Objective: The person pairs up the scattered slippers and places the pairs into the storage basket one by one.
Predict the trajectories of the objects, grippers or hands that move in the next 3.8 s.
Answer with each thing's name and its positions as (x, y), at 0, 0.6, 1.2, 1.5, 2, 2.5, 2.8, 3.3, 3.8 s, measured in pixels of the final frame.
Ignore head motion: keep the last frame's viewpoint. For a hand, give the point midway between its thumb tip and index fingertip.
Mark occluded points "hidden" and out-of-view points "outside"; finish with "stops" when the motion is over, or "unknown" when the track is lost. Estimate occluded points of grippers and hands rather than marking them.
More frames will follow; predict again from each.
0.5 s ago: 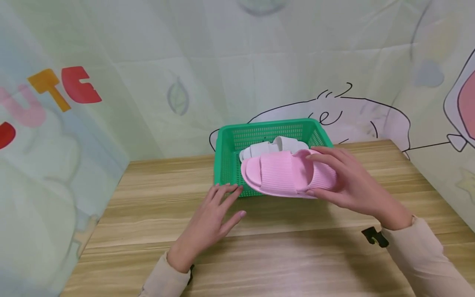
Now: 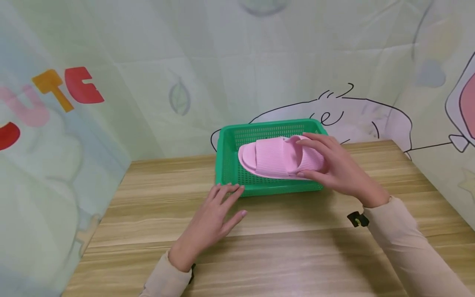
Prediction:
nested pair of pink slippers: (281, 158) (277, 160) (278, 168) (277, 170) (277, 172) stops
right hand: (289, 160) (280, 160) (278, 165) stops

